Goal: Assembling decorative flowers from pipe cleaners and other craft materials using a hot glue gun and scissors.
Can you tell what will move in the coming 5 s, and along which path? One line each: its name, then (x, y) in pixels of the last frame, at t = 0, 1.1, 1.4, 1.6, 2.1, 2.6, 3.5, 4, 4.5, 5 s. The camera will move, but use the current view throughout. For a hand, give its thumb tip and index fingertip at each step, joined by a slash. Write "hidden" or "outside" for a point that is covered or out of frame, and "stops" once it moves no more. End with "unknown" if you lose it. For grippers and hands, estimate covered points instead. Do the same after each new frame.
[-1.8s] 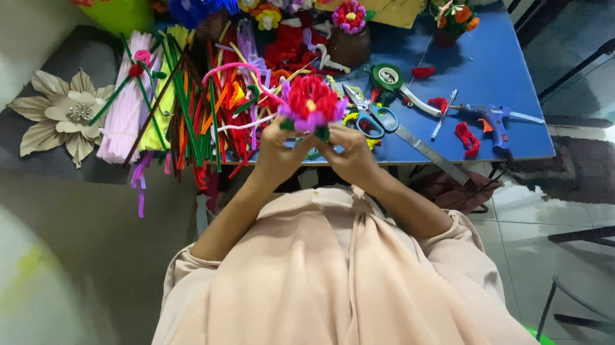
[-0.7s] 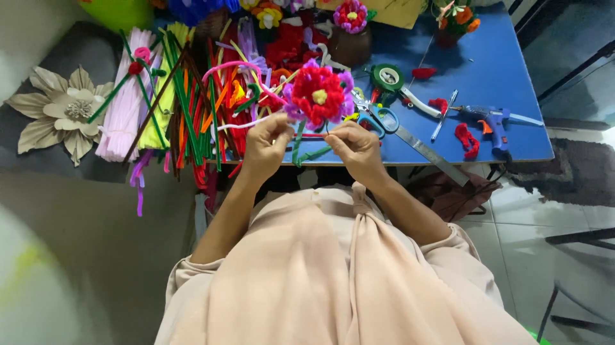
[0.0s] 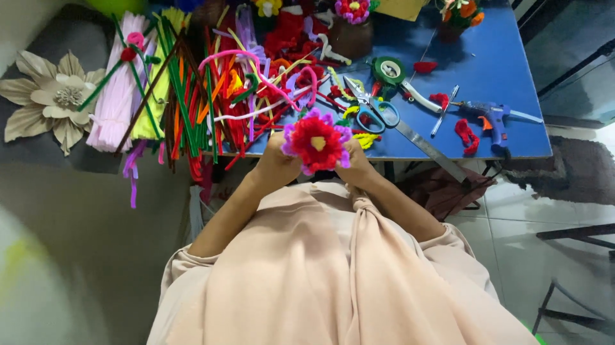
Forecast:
red and purple pipe cleaner flower: (317, 142) (325, 132) (328, 129) (327, 130) (318, 139) (322, 137) (330, 139) stops
left hand: (311, 146)/(309, 149) (317, 136)/(320, 138) (322, 141)/(322, 144) (323, 141)/(322, 147) (313, 149)/(314, 145) (315, 148)/(314, 156) (318, 151)/(315, 161) stops
right hand: (321, 157)/(328, 165) (324, 158)/(323, 148) (325, 149)/(327, 141) (325, 150)/(326, 152) (358, 158)/(359, 144) (351, 144)/(348, 136) (337, 152)/(335, 151) (343, 151)/(342, 154) (349, 143)/(345, 144) (349, 142)/(352, 144)

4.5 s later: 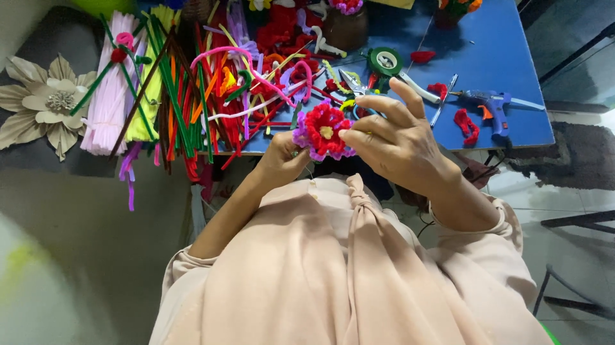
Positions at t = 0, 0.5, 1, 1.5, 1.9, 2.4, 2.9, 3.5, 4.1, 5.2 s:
red and purple pipe cleaner flower: (325, 132) (326, 134) (319, 120) (326, 119) (325, 122) (318, 140) (316, 147) (319, 143) (320, 139) (322, 139)
left hand: (315, 149)/(314, 158) (317, 149)/(314, 159) (312, 137)/(315, 141) (318, 135)/(313, 137) (324, 143)/(321, 137) (280, 124)/(332, 144) (284, 130)/(332, 150) (301, 129)/(339, 136) (306, 137)/(332, 141) (314, 139)/(328, 137)
right hand: (344, 137)/(340, 138) (345, 136)/(348, 138) (372, 117)/(368, 110) (342, 137)/(341, 129) (343, 129)/(340, 129) (339, 140)/(337, 139) (338, 144)/(340, 141) (338, 156)/(334, 157) (340, 149)/(341, 149) (329, 152)/(331, 149)

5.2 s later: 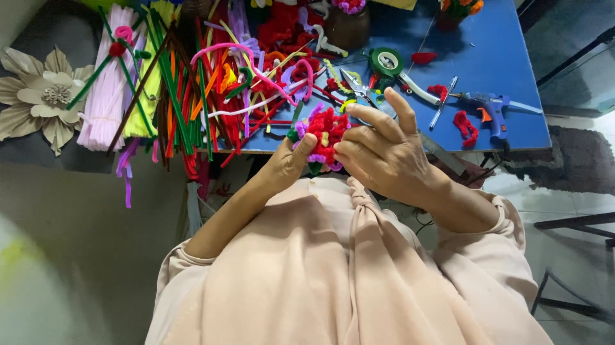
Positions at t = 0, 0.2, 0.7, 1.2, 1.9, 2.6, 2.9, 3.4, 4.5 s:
left hand: (316, 137)/(330, 136) (313, 134)/(328, 136) (306, 125)/(329, 141) (331, 156)/(324, 108) (320, 152)/(327, 150) (322, 153)/(332, 131) (318, 151)/(319, 111) (323, 151)/(321, 115) (316, 145)/(313, 134)
right hand: (333, 151)/(335, 148) (333, 150)/(335, 148) (382, 125)/(373, 108) (338, 144)/(335, 143) (350, 147)/(344, 153) (349, 154)/(353, 135) (343, 142)/(350, 143) (346, 138)/(348, 140) (355, 149)/(356, 151)

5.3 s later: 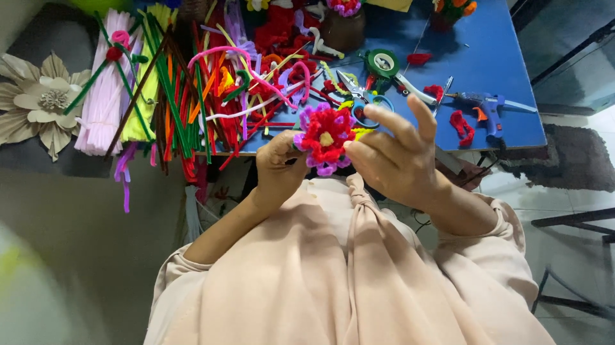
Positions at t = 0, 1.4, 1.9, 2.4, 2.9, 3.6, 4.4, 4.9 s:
red and purple pipe cleaner flower: (326, 139) (323, 137) (307, 120) (312, 124) (313, 129) (312, 128) (284, 108) (305, 142)
left hand: (317, 143)/(315, 142) (319, 146)/(314, 142) (308, 144)/(303, 139) (312, 148)/(310, 137) (317, 154)/(313, 143) (317, 154)/(317, 151) (298, 140)/(296, 139) (304, 144)/(306, 151)
right hand: (345, 146)/(348, 147) (347, 144)/(341, 149) (362, 142)/(362, 133) (335, 143)/(332, 143) (338, 142)/(336, 141) (346, 135)/(341, 133) (367, 147)/(368, 132) (334, 157)/(334, 160)

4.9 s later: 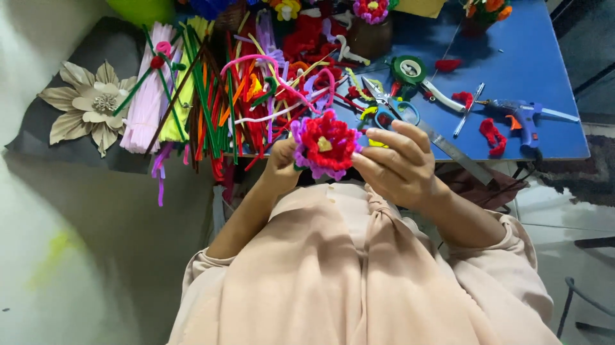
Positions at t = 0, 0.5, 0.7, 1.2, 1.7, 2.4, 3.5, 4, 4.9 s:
red and purple pipe cleaner flower: (325, 145) (320, 149) (331, 131) (330, 127) (330, 129) (339, 130) (332, 120) (325, 100) (328, 107)
left hand: (324, 147)/(326, 154) (306, 170)/(304, 163) (322, 154)/(321, 166) (332, 154)/(327, 155) (340, 159)/(331, 157) (339, 153)/(337, 164) (335, 154)/(327, 162) (317, 117)/(326, 133) (325, 129)/(338, 134)
right hand: (352, 160)/(352, 163) (368, 157)/(361, 155) (362, 155)/(358, 153) (348, 150)/(350, 149) (349, 148)/(356, 149) (357, 162)/(343, 155) (350, 145)/(356, 135) (365, 123)/(358, 115) (348, 123)/(355, 127)

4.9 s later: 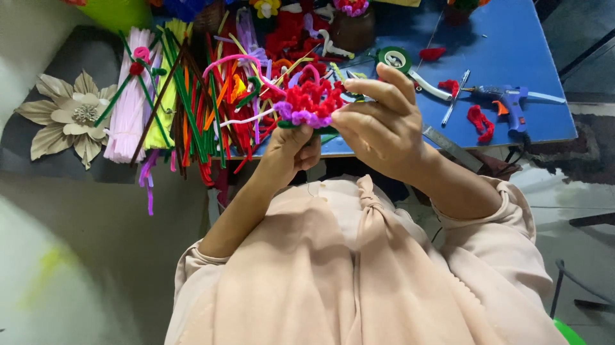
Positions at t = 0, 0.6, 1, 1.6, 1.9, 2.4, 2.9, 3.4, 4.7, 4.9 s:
red and purple pipe cleaner flower: (309, 103) (312, 109) (303, 99) (312, 107) (314, 109) (307, 115) (306, 133) (317, 121) (310, 99) (303, 92)
left hand: (308, 126)/(323, 130) (312, 133)/(315, 153) (305, 126)/(309, 142) (311, 133)/(311, 159) (315, 135)/(315, 160) (303, 137)/(304, 144) (307, 155)/(309, 153) (308, 143)/(314, 128) (306, 122)/(314, 142) (300, 115)/(313, 134)
right hand: (330, 118)/(337, 121) (332, 125)/(328, 128) (365, 124)/(370, 113) (325, 136)/(328, 139) (324, 126)/(326, 132) (331, 157)/(341, 145) (340, 160)/(346, 151) (341, 140)/(342, 135) (335, 126)/(333, 124) (349, 124)/(347, 115)

